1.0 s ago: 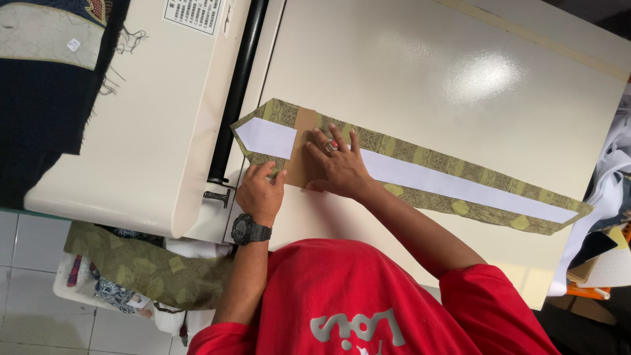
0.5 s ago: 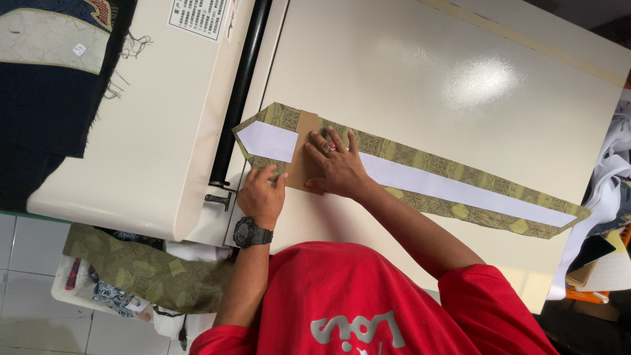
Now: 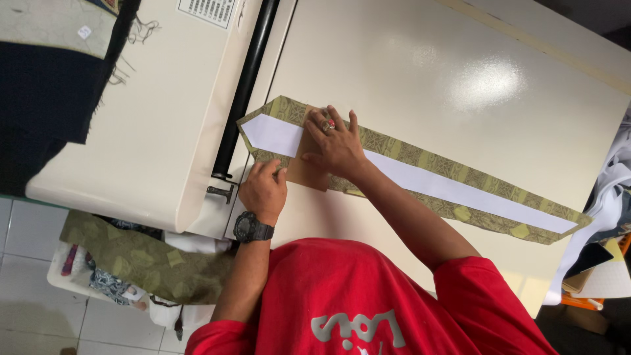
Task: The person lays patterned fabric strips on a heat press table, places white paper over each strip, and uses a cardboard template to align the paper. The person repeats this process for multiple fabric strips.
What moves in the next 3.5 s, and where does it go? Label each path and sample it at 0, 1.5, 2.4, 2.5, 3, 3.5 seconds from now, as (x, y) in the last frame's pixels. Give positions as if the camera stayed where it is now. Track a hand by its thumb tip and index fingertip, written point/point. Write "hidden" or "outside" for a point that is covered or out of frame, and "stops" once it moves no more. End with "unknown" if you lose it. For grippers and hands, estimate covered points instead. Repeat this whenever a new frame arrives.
left hand: (284, 169)/(279, 162) (285, 172)/(277, 166) (289, 168)/(284, 163) (289, 167)/(287, 163) (296, 171)/(295, 160) (304, 179)/(297, 158)

